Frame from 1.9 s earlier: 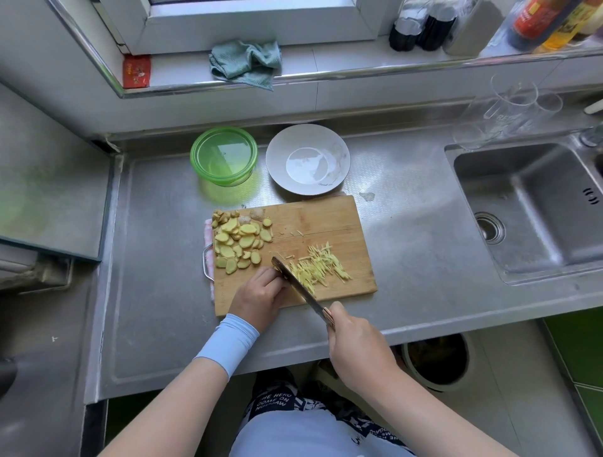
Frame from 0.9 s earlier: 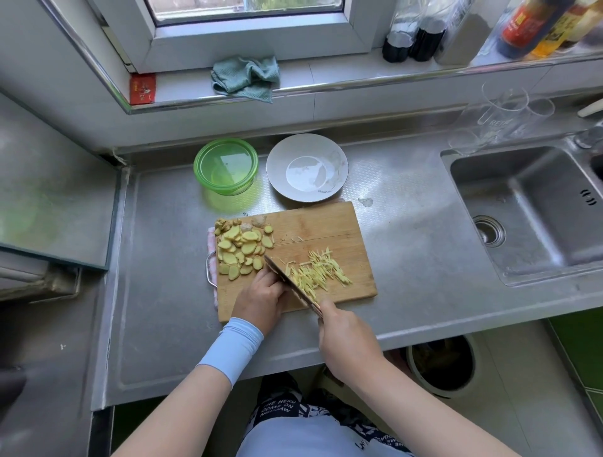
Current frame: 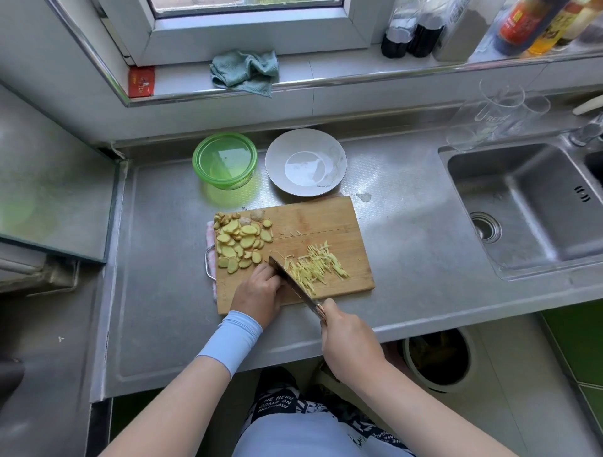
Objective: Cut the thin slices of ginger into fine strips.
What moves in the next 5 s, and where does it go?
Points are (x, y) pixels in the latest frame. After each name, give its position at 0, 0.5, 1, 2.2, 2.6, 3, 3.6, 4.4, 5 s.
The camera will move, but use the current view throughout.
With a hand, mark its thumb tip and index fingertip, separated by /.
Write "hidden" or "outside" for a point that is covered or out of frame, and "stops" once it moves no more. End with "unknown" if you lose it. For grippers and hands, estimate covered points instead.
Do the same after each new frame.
cleaver with dark handle: (297, 287) (302, 294) (301, 291) (318, 261) (328, 266) (330, 235) (312, 233) (298, 237) (323, 215)
pile of fine ginger strips: (316, 266) (316, 266) (316, 266) (326, 246) (316, 241) (309, 249) (326, 225) stops
left hand: (276, 293)/(281, 287) (279, 290)/(282, 287) (279, 292)/(279, 289) (254, 268)/(260, 264) (261, 266)/(264, 260) (267, 258)/(270, 252) (261, 243)/(268, 221) (260, 232)/(262, 235) (250, 180)/(259, 171)
right hand: (331, 322)/(327, 321) (334, 326)/(332, 328) (333, 322)/(333, 327) (348, 268)/(356, 273) (365, 265)/(378, 265) (366, 238)/(378, 240) (334, 250)/(344, 258) (311, 257)/(313, 269) (355, 232)/(353, 232)

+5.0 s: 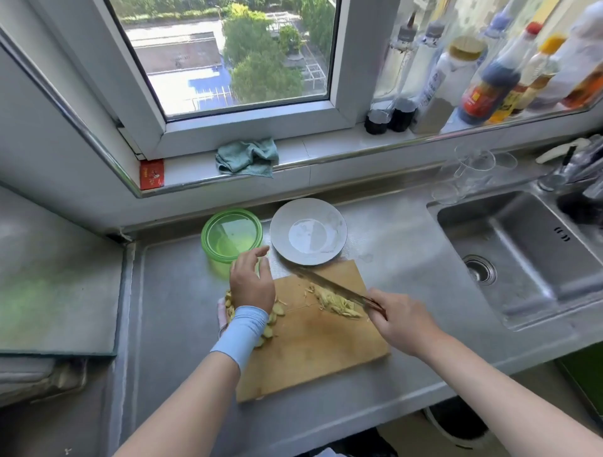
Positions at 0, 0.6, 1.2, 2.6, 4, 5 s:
cleaver with dark handle: (335, 288) (353, 306) (356, 267) (320, 281) (325, 283) (324, 285)
left hand: (263, 261)/(270, 251) (330, 286)/(331, 285) (360, 335)/(373, 324) (251, 310)/(254, 298) (284, 294)/(283, 282) (235, 320)/(239, 302)
right hand: (369, 303)/(367, 303) (405, 290)/(388, 289) (389, 289)/(403, 296) (353, 287)/(359, 295) (362, 289)/(352, 282) (272, 307)/(257, 298)

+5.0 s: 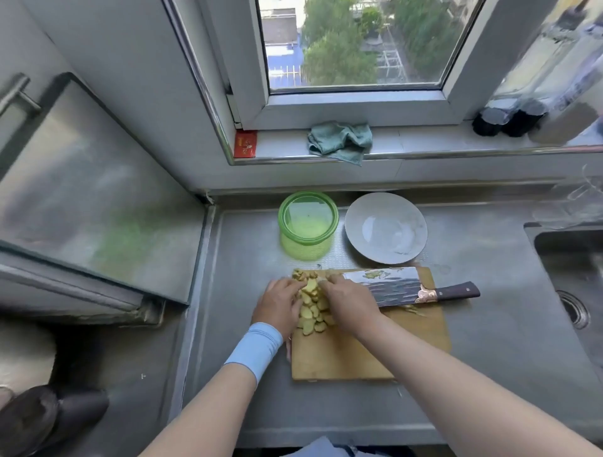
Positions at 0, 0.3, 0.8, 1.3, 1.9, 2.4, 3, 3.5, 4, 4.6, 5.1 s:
stack of thin ginger slices: hidden hidden hidden (347, 331) (347, 331) (351, 331) (362, 345) (363, 343) (365, 339) stops
left hand: (299, 301)/(305, 285) (314, 297)/(319, 285) (307, 289)/(312, 282) (299, 302)/(303, 288) (328, 304)/(331, 301) (333, 341)/(336, 337) (350, 332)/(344, 332) (355, 336)/(352, 333) (366, 338)/(359, 328) (365, 345)/(364, 327) (365, 339)/(364, 326)
right hand: (337, 298)/(322, 286) (331, 300)/(322, 297) (326, 301)/(330, 288) (329, 303)/(326, 299) (334, 310)/(339, 310) (350, 341)/(349, 322) (361, 345)/(368, 340) (361, 337)/(367, 339) (370, 324)/(377, 326) (373, 335)/(375, 335) (373, 328)/(374, 329)

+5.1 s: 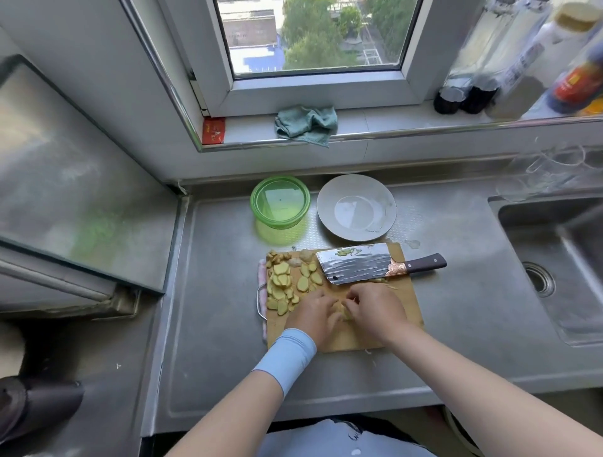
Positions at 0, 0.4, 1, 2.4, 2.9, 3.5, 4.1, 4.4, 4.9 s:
left hand: (339, 311)/(338, 299) (273, 268)/(275, 262) (270, 249)/(274, 253) (355, 315)/(347, 298) (355, 320)/(349, 302) (278, 274)/(280, 266) (281, 284)/(276, 279) (273, 271)/(273, 271) (277, 273)/(279, 267)
right hand: (345, 300)/(348, 301) (309, 276)/(301, 275) (312, 258)/(318, 259) (355, 298)/(363, 303) (358, 308)/(370, 313) (305, 265)/(294, 260) (292, 272)/(286, 263) (303, 268)/(301, 265) (299, 271)/(299, 268)

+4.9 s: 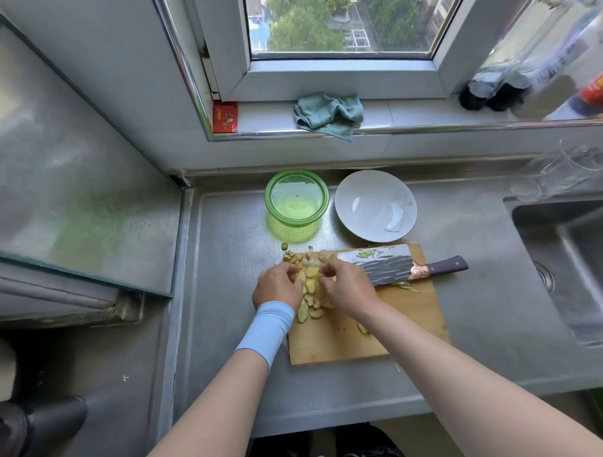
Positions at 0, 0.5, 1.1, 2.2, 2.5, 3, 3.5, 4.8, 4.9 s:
stack of thin ginger slices: (363, 328) (363, 328) (388, 322) (399, 325) (401, 324) (382, 327) (382, 327) (400, 319) (399, 320)
left hand: (298, 277)/(300, 270) (316, 265)/(315, 259) (384, 331)/(379, 314) (394, 328)/(386, 307) (393, 328)/(385, 308) (299, 286)/(303, 277) (292, 290)/(292, 282) (395, 327)/(390, 307) (393, 330)/(389, 310)
right hand: (323, 276)/(322, 272) (328, 270)/(330, 267) (397, 322)/(397, 320) (391, 314)/(400, 318) (394, 313)/(402, 311) (338, 285)/(338, 279) (300, 287)/(301, 278) (409, 314)/(411, 315) (405, 316)/(407, 316)

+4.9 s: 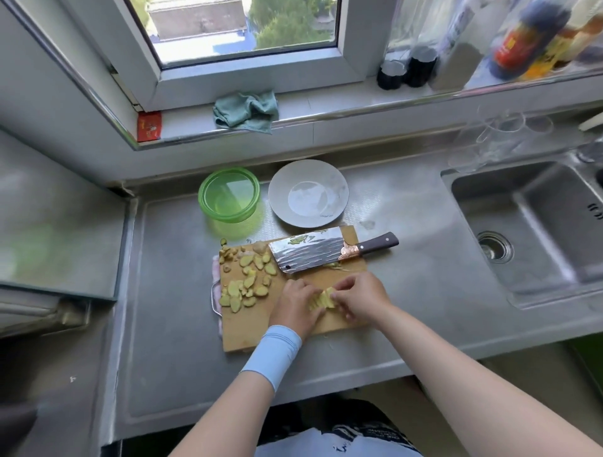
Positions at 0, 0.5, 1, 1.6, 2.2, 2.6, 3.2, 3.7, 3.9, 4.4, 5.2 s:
left hand: (323, 310)/(319, 292) (325, 313)/(320, 295) (282, 274)/(282, 268) (241, 276)/(246, 268) (225, 270)/(226, 265) (234, 275)/(235, 269) (328, 268)/(324, 260) (337, 303)/(326, 282) (337, 302)/(328, 283) (337, 305)/(329, 284) (278, 267)/(277, 256)
right hand: (332, 295)/(333, 295) (328, 292)/(332, 289) (299, 258)/(299, 255) (274, 267)/(262, 261) (278, 257)/(276, 259) (255, 275)/(254, 271) (329, 270)/(330, 265) (338, 290)/(339, 290) (336, 289)/(336, 288) (339, 290)/(333, 288) (369, 253)/(344, 231)

